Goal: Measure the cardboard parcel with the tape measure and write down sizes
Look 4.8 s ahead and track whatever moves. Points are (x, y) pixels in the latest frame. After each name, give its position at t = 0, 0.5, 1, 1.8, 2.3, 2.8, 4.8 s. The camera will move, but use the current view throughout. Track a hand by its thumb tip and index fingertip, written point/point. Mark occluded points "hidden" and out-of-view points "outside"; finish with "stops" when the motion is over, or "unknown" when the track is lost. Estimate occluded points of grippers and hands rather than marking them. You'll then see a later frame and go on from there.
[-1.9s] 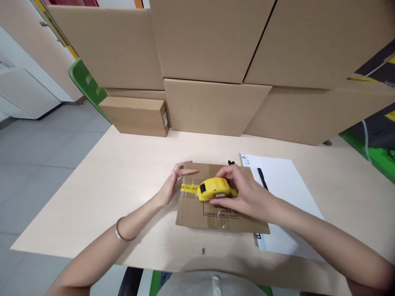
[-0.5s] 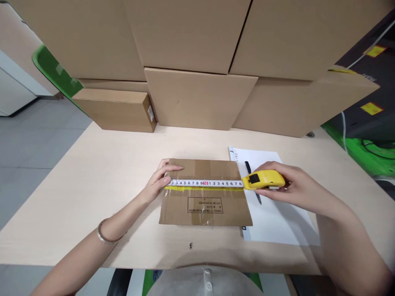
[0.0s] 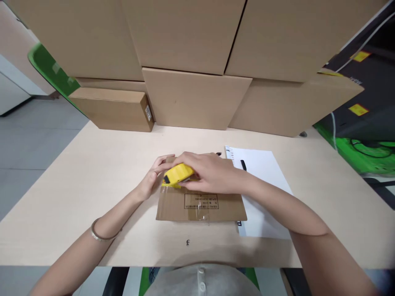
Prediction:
yellow tape measure: (179, 174) (235, 214) (230, 191) (221, 145) (253, 192) (268, 187) (271, 186)
cardboard parcel with yellow tape: (201, 192) (198, 190) (201, 188) (201, 187) (205, 188) (206, 190) (216, 198)
left hand: (153, 172)/(176, 165) (209, 238)/(208, 217) (217, 247)/(234, 220) (215, 246)/(232, 219) (181, 186)/(183, 165) (169, 173)/(172, 151) (171, 224)/(170, 183)
right hand: (184, 185)/(174, 170) (243, 215)/(227, 216) (238, 188)/(222, 191) (218, 152)/(210, 147) (255, 201)/(247, 190) (269, 191)/(259, 187) (266, 200)/(260, 173)

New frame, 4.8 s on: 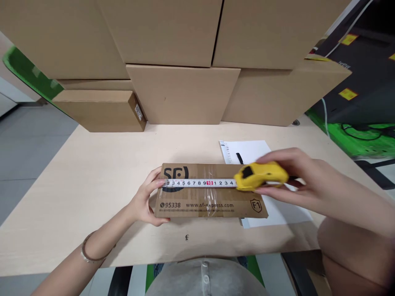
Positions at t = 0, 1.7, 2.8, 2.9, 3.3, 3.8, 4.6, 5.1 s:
yellow tape measure: (262, 175) (184, 183) (184, 183) (184, 183) (184, 183) (184, 183) (184, 183) (184, 186)
cardboard parcel with yellow tape: (210, 192) (191, 182) stops
black pen: (240, 160) (244, 171) (259, 184) (261, 184) (260, 183) (259, 181) (238, 174) (228, 174)
left hand: (168, 221)/(163, 181) (158, 162)/(172, 166) (160, 164)/(172, 166) (160, 163)/(172, 165) (162, 163)/(172, 161) (162, 162)/(171, 160) (160, 161)/(164, 152) (141, 160)/(166, 167)
right hand: (257, 190)/(250, 163) (242, 177)/(250, 187) (234, 195)/(238, 192) (234, 195)/(240, 192) (233, 194)/(238, 191) (234, 194)/(239, 191) (236, 169)/(242, 178) (181, 203)/(177, 173)

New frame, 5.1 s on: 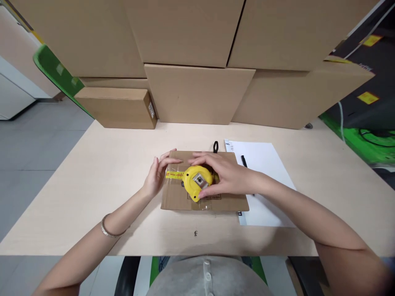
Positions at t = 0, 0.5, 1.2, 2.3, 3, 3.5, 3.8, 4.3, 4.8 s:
yellow tape measure: (197, 182) (168, 169) (263, 172) (246, 200) (236, 193) (227, 137) (224, 136) (228, 145) (253, 174)
left hand: (156, 155)/(179, 163) (155, 152)/(174, 157) (171, 171)/(179, 164) (182, 186)/(191, 172) (209, 211)/(241, 210) (209, 214)/(238, 208) (208, 216)/(238, 208) (215, 222)/(238, 209) (179, 181)/(176, 159)
right hand: (195, 198)/(190, 169) (165, 179)/(164, 161) (254, 182)/(258, 172) (252, 205)/(236, 189) (243, 193)/(227, 193) (230, 142)/(221, 134) (228, 141)/(217, 134) (232, 151)/(219, 145) (253, 185)/(250, 172)

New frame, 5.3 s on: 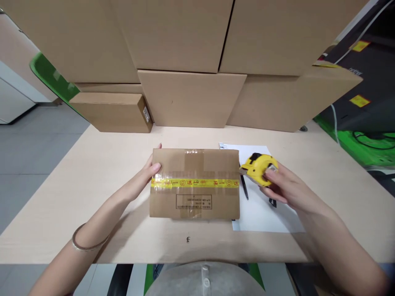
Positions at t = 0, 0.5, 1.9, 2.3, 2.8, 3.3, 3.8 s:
yellow tape measure: (260, 169) (231, 153) (248, 167) (157, 167) (186, 186) (185, 182) (185, 182)
cardboard parcel with yellow tape: (195, 183) (203, 187) (203, 187) (207, 192) (195, 190) (193, 188) (191, 186)
black pen: (244, 184) (244, 184) (244, 184) (244, 184) (244, 184) (244, 184) (241, 176)
left hand: (157, 163)/(165, 147) (164, 216)/(152, 163) (163, 216)/(160, 177) (163, 214)/(154, 164) (163, 165)/(169, 164) unknown
right hand: (261, 168)/(255, 173) (222, 165)/(228, 147) (243, 180)/(251, 170) (161, 176)/(165, 166) (179, 187)/(180, 172) (208, 159)/(214, 159) (240, 180)/(247, 189)

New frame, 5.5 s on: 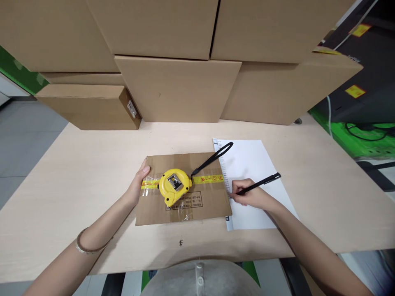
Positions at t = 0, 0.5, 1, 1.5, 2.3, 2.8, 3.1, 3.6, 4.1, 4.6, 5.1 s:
yellow tape measure: (175, 186) (175, 186) (175, 186) (175, 188) (187, 176) (203, 171) (214, 168) (189, 185) (215, 206) (209, 169) (197, 144)
cardboard parcel with yellow tape: (183, 187) (184, 188) (184, 187) (183, 189) (184, 189) (183, 188) (184, 189) (175, 196) (182, 190) stops
black pen: (257, 184) (254, 178) (237, 177) (238, 186) stops
left hand: (152, 164)/(158, 158) (151, 164)/(159, 158) (149, 164)/(155, 155) (130, 169)/(156, 171) (146, 181)/(157, 170) (145, 180)/(157, 170) (144, 178)/(156, 170) (133, 189)/(157, 168) (195, 272)/(197, 222) (200, 252)/(218, 222) (200, 255)/(216, 221)
right hand: (229, 197)/(240, 197) (228, 193)/(241, 195) (235, 178)/(245, 192) (172, 204)/(171, 176) (182, 187)/(180, 173) unknown

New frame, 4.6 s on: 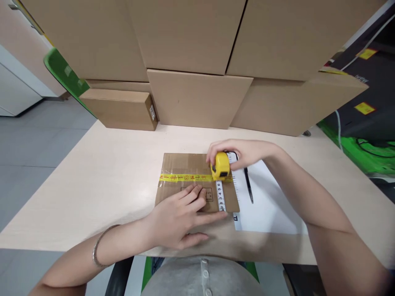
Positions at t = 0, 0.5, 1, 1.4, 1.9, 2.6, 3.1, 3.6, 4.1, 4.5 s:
yellow tape measure: (221, 166) (215, 141) (216, 140) (233, 207) (255, 180) (176, 160) (252, 169) (213, 166) (174, 163) (188, 178)
cardboard parcel with yellow tape: (197, 182) (197, 181) (197, 181) (195, 182) (195, 183) (204, 190) (205, 182) (204, 182) (200, 189) (196, 185)
left hand: (209, 239)/(227, 214) (209, 241)/(226, 213) (208, 238)/(225, 212) (203, 233)/(218, 217) (168, 160)/(180, 161) (167, 210)/(149, 155) (165, 207)/(162, 171) (166, 206)/(163, 170) (164, 197)/(163, 159) (167, 162)/(174, 161)
right hand: (228, 168)/(213, 167) (226, 149)/(208, 141) (227, 149)/(211, 140) (240, 207)/(222, 206) (251, 188)/(248, 175) (168, 174)/(174, 160) (244, 181)/(242, 170) unknown

